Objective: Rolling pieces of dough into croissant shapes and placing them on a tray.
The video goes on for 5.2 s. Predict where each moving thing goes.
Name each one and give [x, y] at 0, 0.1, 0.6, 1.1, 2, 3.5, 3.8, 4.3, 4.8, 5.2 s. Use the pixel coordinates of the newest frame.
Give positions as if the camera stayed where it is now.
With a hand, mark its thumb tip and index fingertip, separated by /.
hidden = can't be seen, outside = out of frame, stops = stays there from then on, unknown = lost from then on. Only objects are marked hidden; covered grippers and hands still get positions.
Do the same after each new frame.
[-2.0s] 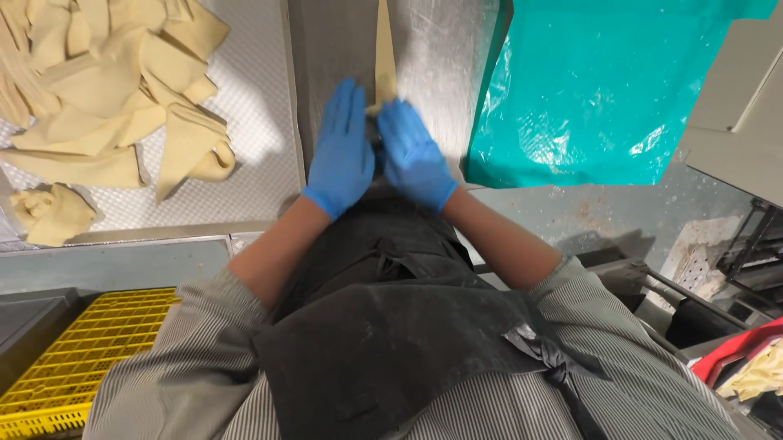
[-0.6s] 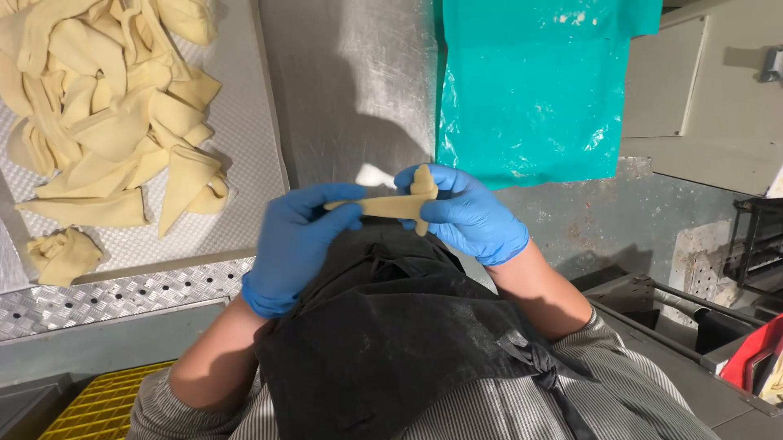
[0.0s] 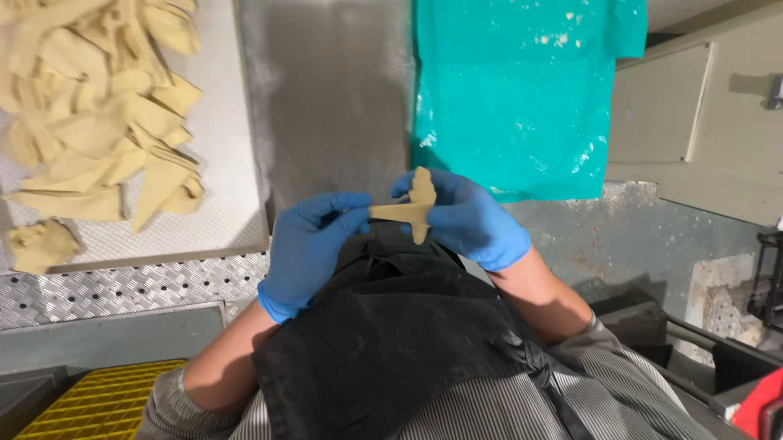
dough triangle rolled into a croissant: [417, 209] [441, 210] [496, 198] [485, 181] [558, 91] outside outside hidden hidden hidden
pale dough triangle: [157, 183] [157, 183] [157, 183] [157, 183] [157, 183] [142, 170] [173, 171] [277, 165] [299, 151] [336, 105]
pale dough triangle: [157, 183] [157, 183] [157, 183] [157, 183] [157, 183] [144, 170] [177, 172] [276, 165] [264, 173] [176, 149]
left hand: [353, 216]/[360, 200] [367, 215]/[373, 199] [427, 214]/[431, 198] [432, 196]/[436, 182] [449, 187]/[443, 149] [163, 180]/[125, 168] [188, 190]/[165, 179] [253, 178]/[237, 148] [257, 182]/[261, 161] [247, 173]/[258, 159]
right hand: [427, 216]/[406, 181] [442, 219]/[417, 185] [475, 207]/[445, 173] [459, 188]/[430, 165] [507, 122]/[500, 90] [458, 105]/[459, 91] [370, 141]/[366, 121] [317, 165]/[298, 161] [329, 142]/[317, 145] [360, 132]/[354, 124]

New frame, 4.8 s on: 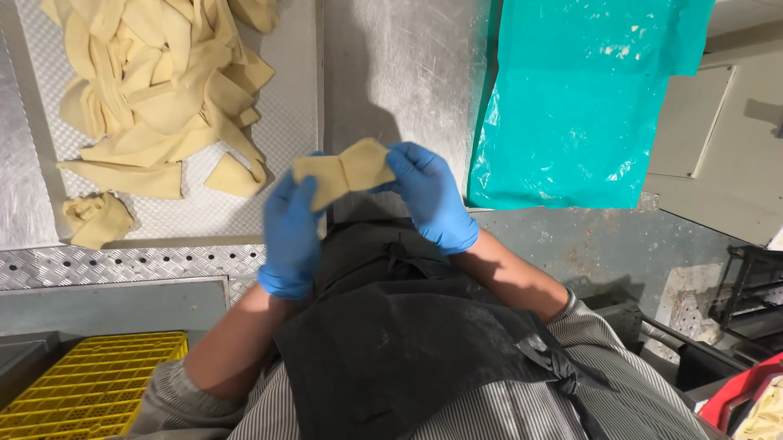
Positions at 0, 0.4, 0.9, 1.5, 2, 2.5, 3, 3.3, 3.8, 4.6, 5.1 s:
pale dough triangle: [366, 165] [409, 123] [395, 141] [387, 149] [389, 120] [391, 112] [393, 124] [393, 116] [391, 114] [415, 172] [473, 232]
pale dough triangle: [318, 178] [230, 152] stops
left hand: [314, 189]/[317, 167] [305, 180]/[314, 164] [387, 155]/[385, 143] [400, 222]/[408, 181] [402, 224]/[410, 179] [398, 206]/[404, 170] [375, 175]/[380, 166] [385, 183]/[389, 152] [379, 162]/[381, 122] [386, 183]/[382, 161] [425, 236]/[430, 223]
right hand: [393, 157]/[379, 158] [425, 149]/[419, 139] [411, 131]/[401, 129] [390, 141]/[385, 131] [392, 50]/[391, 54] unknown

